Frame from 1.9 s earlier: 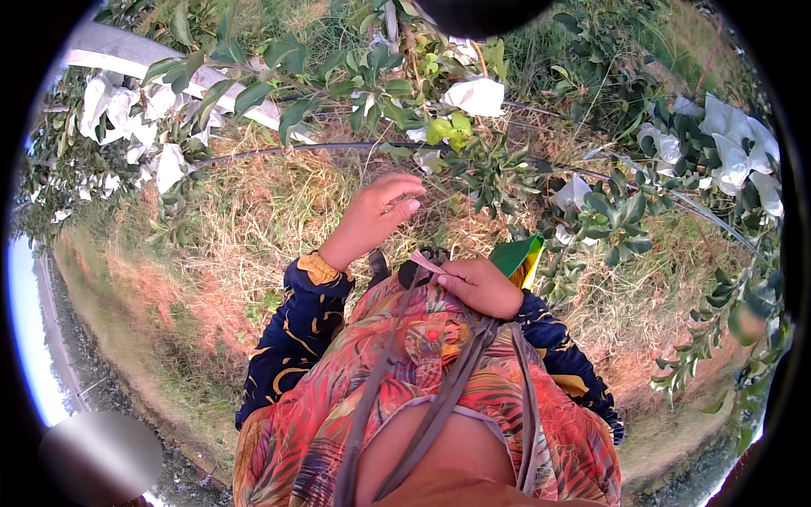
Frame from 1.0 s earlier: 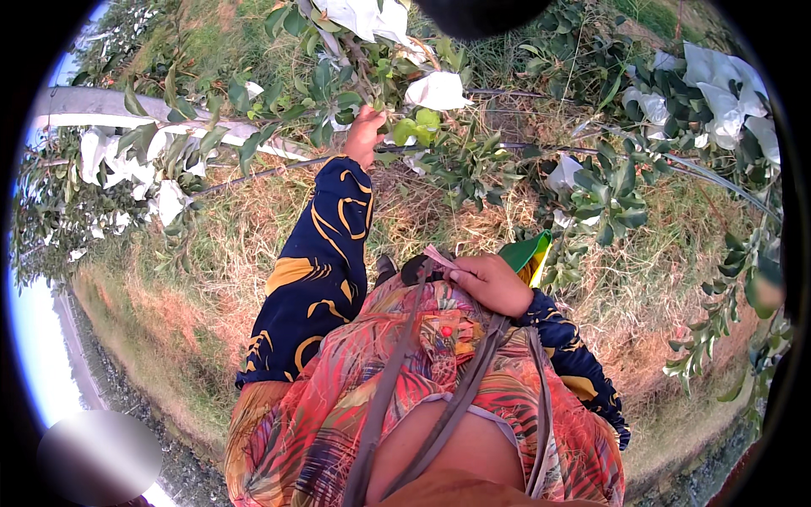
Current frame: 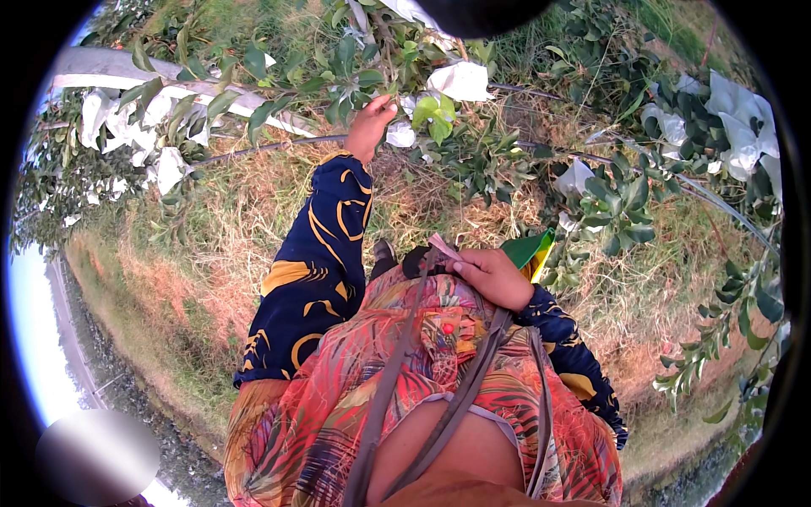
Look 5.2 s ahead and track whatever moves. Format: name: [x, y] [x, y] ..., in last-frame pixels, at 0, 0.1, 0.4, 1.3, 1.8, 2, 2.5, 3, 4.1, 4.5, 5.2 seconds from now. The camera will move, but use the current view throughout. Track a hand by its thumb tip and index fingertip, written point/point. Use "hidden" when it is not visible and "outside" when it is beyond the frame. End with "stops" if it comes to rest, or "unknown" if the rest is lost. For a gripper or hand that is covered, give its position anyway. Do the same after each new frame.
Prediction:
pink plastic tying strip: [446, 248] [448, 248] [448, 255] [373, 299] [342, 343] [338, 356] [353, 361] [344, 363] [328, 369] [320, 375] [290, 370]
left hand: [394, 106]/[393, 99] [376, 129]/[372, 118] [337, 271]/[333, 268] [345, 291]/[341, 289] [361, 350]/[361, 350] [361, 331]/[360, 330] [358, 341]/[358, 340] [359, 338]/[361, 336] [363, 346]/[360, 344] [360, 354]/[360, 352] [362, 377]/[363, 374]
right hand: [459, 268]/[456, 268] [461, 269]/[458, 270] [461, 271]/[458, 274] [381, 316]/[387, 315] [350, 356]/[358, 351] [347, 368]/[356, 363] [360, 375]/[364, 369] [350, 377]/[357, 370] [334, 381]/[341, 376] [328, 385]/[335, 381] [296, 376]/[305, 375]

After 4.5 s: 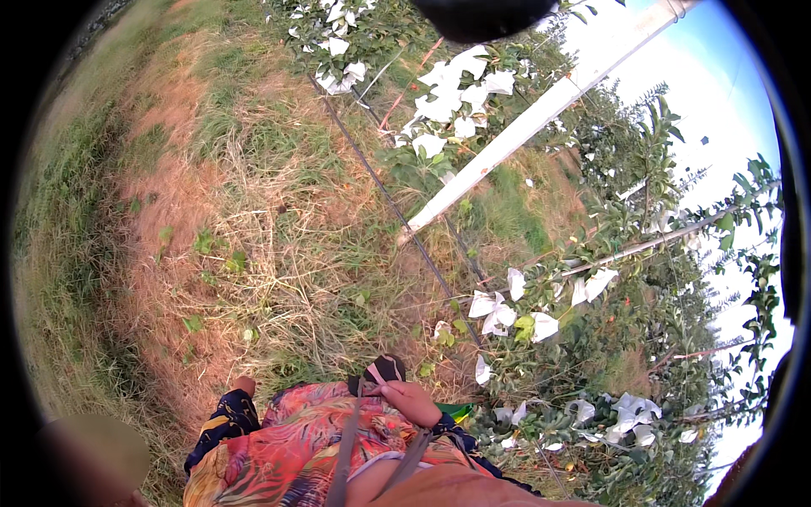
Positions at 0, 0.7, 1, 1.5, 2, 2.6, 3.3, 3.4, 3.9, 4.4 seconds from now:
pink plastic tying strip: [378, 376] [337, 342] [302, 308] [287, 261] [267, 284] [239, 349] [236, 370] [236, 370] [237, 372] [244, 372]
left hand: [254, 386]/[253, 384] [236, 403]/[237, 401] [229, 416]/[229, 416] [233, 377]/[233, 379] [238, 395]/[238, 397] [248, 447]/[249, 447] [236, 445]/[238, 447] stops
right hand: [386, 390]/[376, 393] [345, 353]/[340, 361] [313, 310]/[310, 320] [297, 263]/[297, 275] [278, 287]/[281, 298] [249, 354]/[255, 362] [247, 375]/[252, 382] [247, 375]/[252, 382] [248, 376]/[253, 383] [255, 378]/[260, 385]

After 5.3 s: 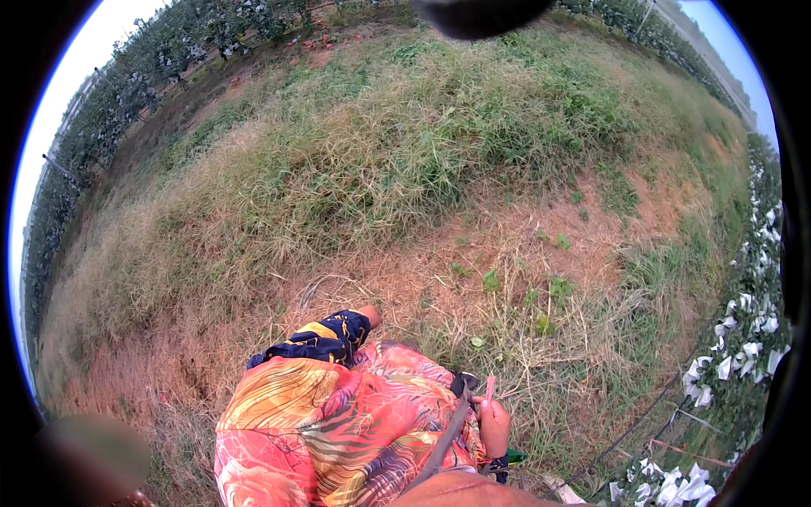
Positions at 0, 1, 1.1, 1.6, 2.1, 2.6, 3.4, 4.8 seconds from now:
pink plastic tying strip: [489, 389] [489, 388] [487, 388] [487, 391] [485, 392] [487, 396] [486, 399] [492, 331]
right hand: [485, 403]/[474, 402] [483, 402]/[473, 401] [483, 402]/[473, 401] [483, 403]/[472, 402] [482, 406]/[471, 404] [482, 409]/[472, 407] [482, 412]/[471, 410] [512, 350]/[516, 347]

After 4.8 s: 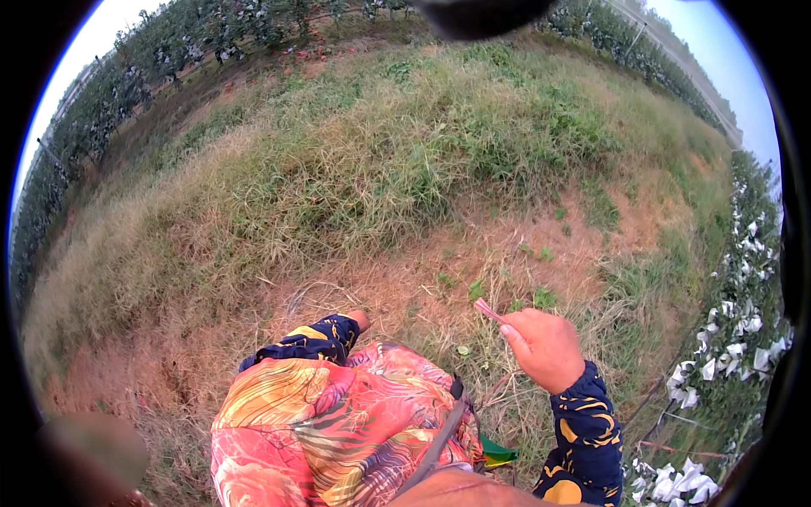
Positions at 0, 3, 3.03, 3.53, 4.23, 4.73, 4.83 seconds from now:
pink plastic tying strip: [490, 313] [550, 254] [566, 263] [644, 342] [624, 393] [602, 375] [592, 370]
right hand: [509, 330]/[512, 328] [571, 354]/[581, 350] [574, 356]/[584, 352] [587, 363]/[598, 361] [579, 383]/[594, 380] stops

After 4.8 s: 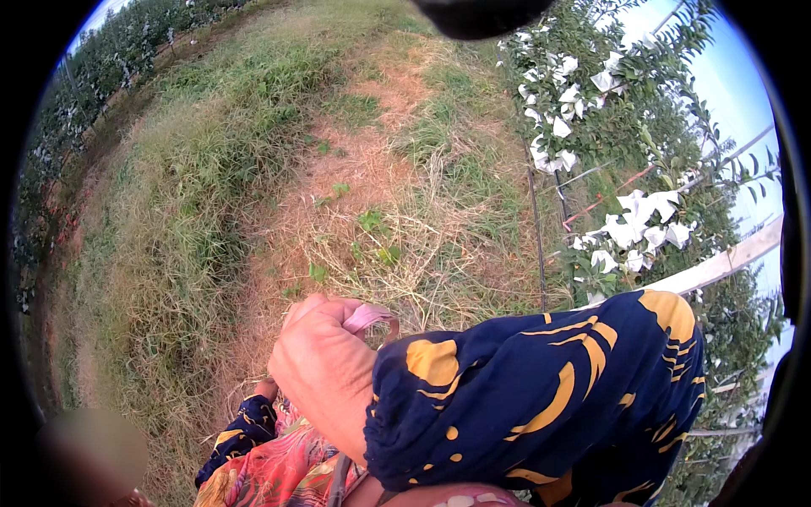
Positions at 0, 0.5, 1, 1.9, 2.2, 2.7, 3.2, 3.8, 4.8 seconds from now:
pink plastic tying strip: [367, 317] [327, 337] [422, 331] [394, 367] [425, 352] [483, 315] [490, 320] hidden [486, 182]
left hand: [284, 383]/[283, 384] [295, 389]/[292, 388] [283, 386]/[281, 385] [267, 383]/[264, 382] [283, 364]/[283, 363] [326, 302]/[325, 305] [329, 306]/[326, 306] [340, 276]/[339, 277] [357, 226]/[354, 225]
right hand: [375, 337]/[390, 320] [430, 325]/[445, 315] [423, 356]/[447, 343] [407, 378]/[413, 385] [435, 364]/[441, 370] [493, 325]/[495, 333] [499, 328]/[497, 337] [487, 261]/[487, 271] [492, 187]/[491, 196]

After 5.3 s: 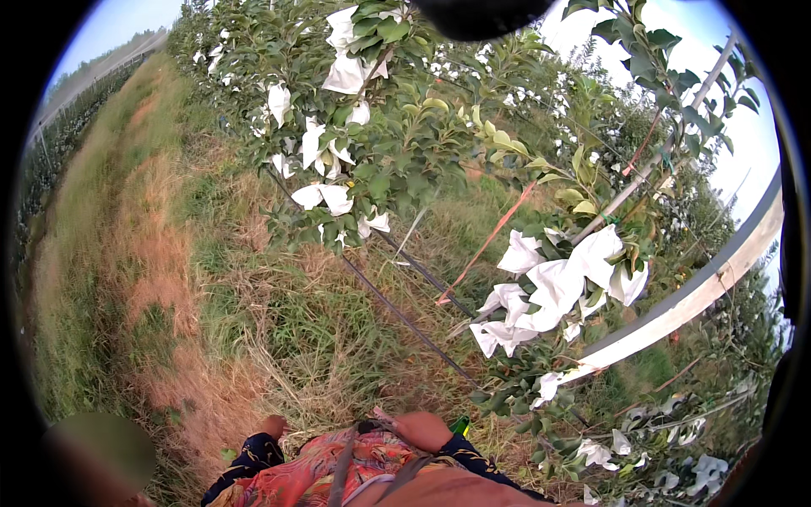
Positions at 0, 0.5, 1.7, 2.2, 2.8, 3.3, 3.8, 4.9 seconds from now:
pink plastic tying strip: [384, 416] [405, 404] [489, 67] [479, 70] [479, 73] [482, 74] [499, 77] [493, 74]
left hand: [285, 423]/[288, 425] [298, 425]/[298, 426] [263, 409]/[265, 414] [268, 399]/[270, 401] [284, 362]/[288, 363] [277, 363]/[280, 364] [269, 368]/[273, 371] [257, 395]/[259, 399]
right hand: [395, 427]/[398, 426] [412, 412]/[418, 416] [484, 72]/[494, 78] [480, 80]/[488, 81] [479, 82]/[486, 83] [481, 83]/[490, 80] [494, 85]/[503, 86] [488, 83]/[496, 87]

